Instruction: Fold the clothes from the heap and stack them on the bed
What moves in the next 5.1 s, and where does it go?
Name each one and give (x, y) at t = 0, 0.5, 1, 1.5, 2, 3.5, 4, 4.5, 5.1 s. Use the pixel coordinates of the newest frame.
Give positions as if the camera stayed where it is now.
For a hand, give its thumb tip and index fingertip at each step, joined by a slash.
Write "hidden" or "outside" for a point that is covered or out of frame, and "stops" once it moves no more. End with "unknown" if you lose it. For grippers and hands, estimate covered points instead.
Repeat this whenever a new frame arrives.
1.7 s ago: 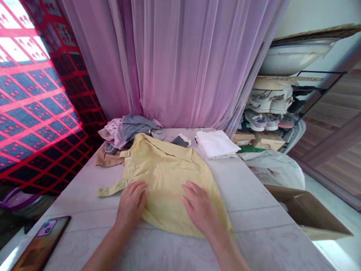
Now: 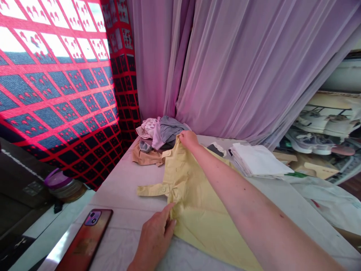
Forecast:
yellow buttoned garment with straps: (200, 192) (199, 192) (205, 191) (207, 195) (214, 198) (208, 198) (200, 188) (204, 190) (205, 192)
left hand: (170, 222)/(173, 205) (165, 221)/(170, 204) (163, 216)/(167, 202) (181, 234)/(183, 225) (178, 228)/(188, 221) (193, 194)/(186, 181) stops
right hand: (179, 137)/(179, 138) (185, 150)/(181, 141) (197, 201)/(195, 189) (240, 217)/(233, 203) (227, 266)/(216, 239) (226, 167)/(222, 163) (214, 159)/(211, 150) (233, 171)/(228, 169) (241, 170)/(236, 167)

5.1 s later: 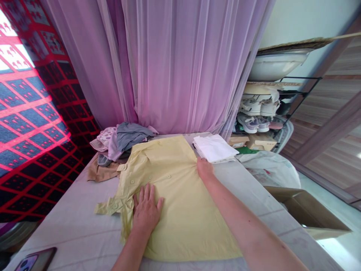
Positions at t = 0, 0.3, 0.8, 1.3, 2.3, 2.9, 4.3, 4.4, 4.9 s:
yellow buttoned garment with straps: (170, 192) (166, 190) (167, 186) (165, 186) (163, 185) (168, 186) (168, 196) (169, 195) (171, 194)
left hand: (159, 198)/(153, 186) (159, 198)/(153, 187) (168, 185)/(166, 177) (168, 180)/(165, 171) (179, 184)/(173, 173) (161, 213)/(159, 197) (115, 254)/(122, 232) (116, 255)/(125, 233) (119, 255)/(126, 234)
right hand: (200, 163)/(198, 160) (177, 185)/(173, 175) (182, 192)/(183, 180) (187, 194)/(189, 183) (199, 203)/(201, 190) (204, 206)/(204, 192) (212, 225)/(211, 207) (212, 225)/(211, 208) (213, 228)/(210, 211)

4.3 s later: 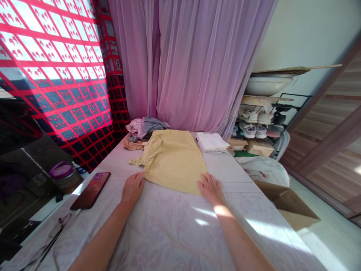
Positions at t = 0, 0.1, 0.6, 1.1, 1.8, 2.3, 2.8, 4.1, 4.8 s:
right hand: (200, 182)/(201, 175) (200, 182)/(201, 175) (200, 184)/(201, 178) (201, 185)/(200, 179) (200, 185)/(200, 179) (202, 186)/(202, 182) (203, 184)/(202, 180) (157, 186)/(151, 184) (158, 188)/(152, 187)

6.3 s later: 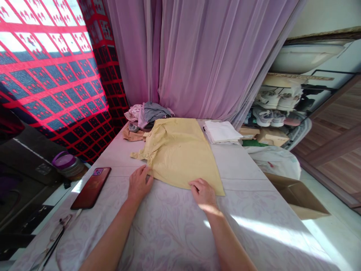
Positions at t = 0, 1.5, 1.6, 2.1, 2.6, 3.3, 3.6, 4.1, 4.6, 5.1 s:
left hand: (151, 177)/(151, 170) (162, 173)/(162, 164) (167, 176)/(167, 166) (170, 180)/(172, 173) (170, 184)/(173, 179) (168, 182)/(167, 184) (168, 183)/(169, 183) (168, 183)/(168, 187) (166, 181)/(169, 178) (166, 175)/(167, 174)
right hand: (194, 186)/(188, 186) (196, 188)/(192, 184) (195, 188)/(192, 184) (191, 180)/(187, 175) (197, 174)/(197, 168) (176, 167)/(173, 164) (174, 163)/(172, 161) (174, 155)/(172, 152) (172, 159)/(171, 154) (180, 174)/(181, 165)

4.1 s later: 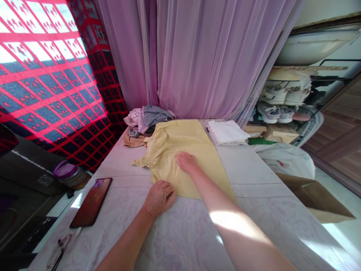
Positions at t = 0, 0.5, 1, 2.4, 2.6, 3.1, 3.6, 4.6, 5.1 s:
yellow buttoned garment with straps: (186, 156) (186, 156) (184, 157) (184, 158) (184, 158) (184, 157) (183, 154) (181, 145) (180, 146)
left hand: (174, 192)/(174, 196) (171, 189)/(174, 186) (171, 183)/(171, 181) (173, 196)/(175, 183) (173, 194)/(174, 183) (169, 188)/(169, 190) (162, 186)/(165, 178) (158, 160)/(153, 161) (152, 164)/(140, 158)
right hand: (177, 159)/(175, 156) (176, 164)/(175, 158) (186, 180)/(186, 170) (211, 184)/(209, 176) (217, 185)/(215, 177) (204, 201)/(201, 189) (234, 192)/(222, 182) (216, 159)/(218, 161) (218, 163)/(222, 165)

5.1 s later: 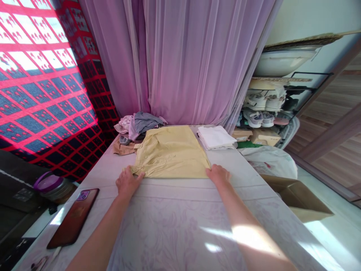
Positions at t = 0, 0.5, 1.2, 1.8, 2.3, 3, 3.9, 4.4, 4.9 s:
yellow buttoned garment with straps: (171, 153) (172, 155) (170, 166) stops
left hand: (142, 172)/(130, 166) (138, 175)/(137, 161) (164, 192)/(166, 183) (152, 190)/(153, 181) (165, 190)/(164, 180) (139, 183)/(145, 180) (144, 187)/(149, 182) stops
right hand: (208, 168)/(212, 170) (207, 175)/(212, 177) (173, 189)/(169, 181) (196, 186)/(197, 176) (196, 186)/(197, 176) (196, 186)/(197, 176) (197, 184)/(199, 175) stops

